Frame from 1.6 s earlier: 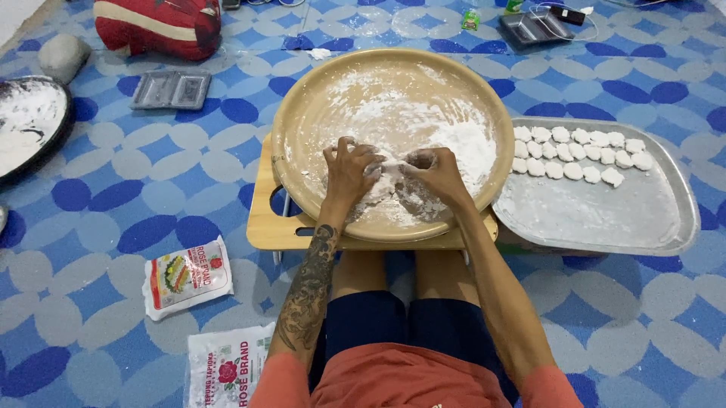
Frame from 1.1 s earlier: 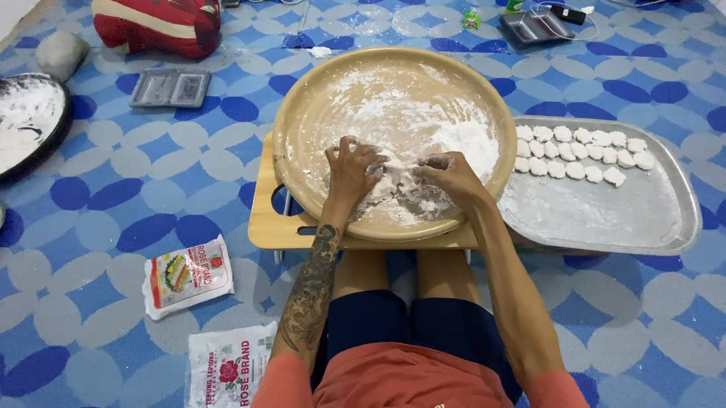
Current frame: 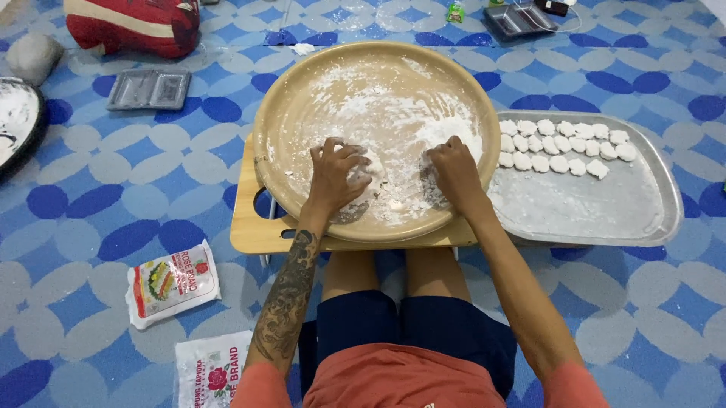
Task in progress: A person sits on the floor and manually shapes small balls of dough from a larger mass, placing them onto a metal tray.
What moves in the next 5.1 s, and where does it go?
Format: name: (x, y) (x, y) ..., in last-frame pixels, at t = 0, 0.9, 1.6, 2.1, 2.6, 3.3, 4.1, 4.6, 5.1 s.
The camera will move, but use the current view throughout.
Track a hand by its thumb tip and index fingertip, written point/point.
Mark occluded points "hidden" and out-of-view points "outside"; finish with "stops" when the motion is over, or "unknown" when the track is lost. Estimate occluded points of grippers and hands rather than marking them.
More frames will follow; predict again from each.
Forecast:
small white dough piece: hidden hidden hidden hidden (435, 171) (430, 169) hidden hidden (420, 163)
left hand: (371, 176)/(369, 167) (373, 179)/(369, 167) (377, 174)/(372, 162) (383, 171)/(389, 144) (420, 172)/(423, 169) (418, 180)/(422, 163) (413, 177)/(417, 166) (414, 176)/(419, 167) (424, 176)/(420, 146)
right hand: (436, 161)/(429, 156) (434, 161)/(429, 168) (442, 165)/(433, 169) (435, 178)/(434, 172) (440, 179)/(436, 176) (437, 172)/(437, 172) (452, 172)/(448, 169) (453, 180)/(445, 176) (425, 160)/(428, 155)

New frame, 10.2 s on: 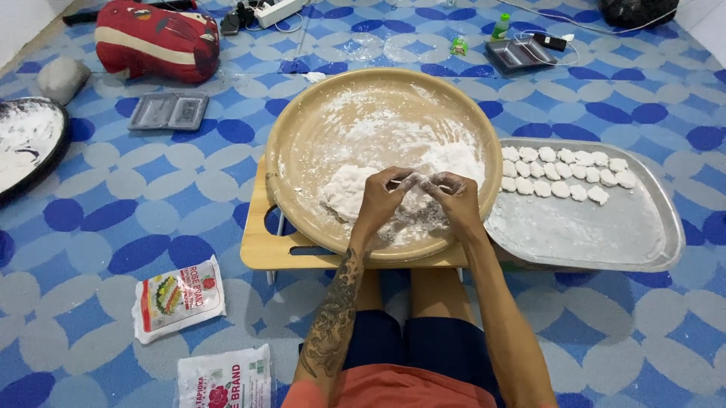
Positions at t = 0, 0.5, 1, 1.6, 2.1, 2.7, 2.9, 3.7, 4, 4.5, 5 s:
left hand: (417, 180)/(416, 174) (418, 183)/(415, 173) (422, 185)/(416, 167) (418, 184)/(410, 166) (417, 184)/(412, 163) (417, 181)/(408, 161) (414, 176)/(414, 176) (418, 185)/(412, 167) (417, 183)/(414, 175) (421, 187)/(416, 166) (419, 183)/(420, 172)

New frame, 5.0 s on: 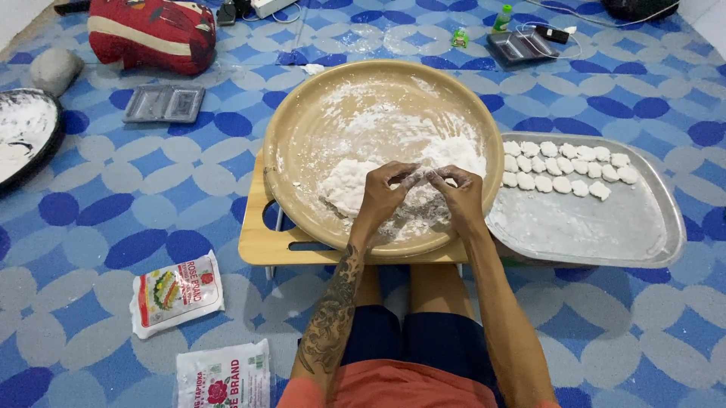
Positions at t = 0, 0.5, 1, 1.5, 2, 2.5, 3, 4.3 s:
small white dough piece: (424, 171) (425, 170) (420, 174) (441, 192) (424, 183) (422, 173) stops
left hand: (418, 177)/(419, 166) (421, 178)/(417, 157) (418, 182)/(412, 160) (399, 170)/(406, 150) (411, 177)/(414, 164) (420, 177)/(414, 167) (410, 174)/(410, 170) (416, 179)/(414, 170)
right hand: (424, 175)/(429, 174) (430, 169)/(434, 169) (426, 176)/(430, 172) (445, 197)/(444, 194) (425, 188)/(434, 183) (421, 179)/(428, 176) (418, 183)/(425, 179) (424, 180)/(434, 175)

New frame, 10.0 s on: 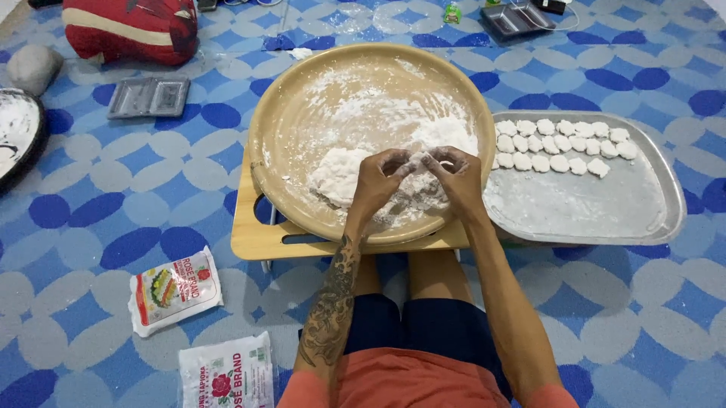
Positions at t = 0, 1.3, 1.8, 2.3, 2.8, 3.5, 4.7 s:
small white dough piece: (417, 159) (530, 145) (598, 159) (613, 170) stops
left hand: (415, 168)/(411, 155) (435, 166)/(430, 147) (513, 172)/(518, 159) (487, 170)/(492, 155) (333, 159)/(327, 147) (356, 193)/(349, 154) (357, 198)/(351, 169)
right hand: (424, 161)/(426, 157) (515, 142)/(527, 134) (593, 154)/(598, 148) (557, 150)/(566, 136) (376, 162)/(371, 149) (353, 173)/(368, 170) (377, 170)/(382, 163)

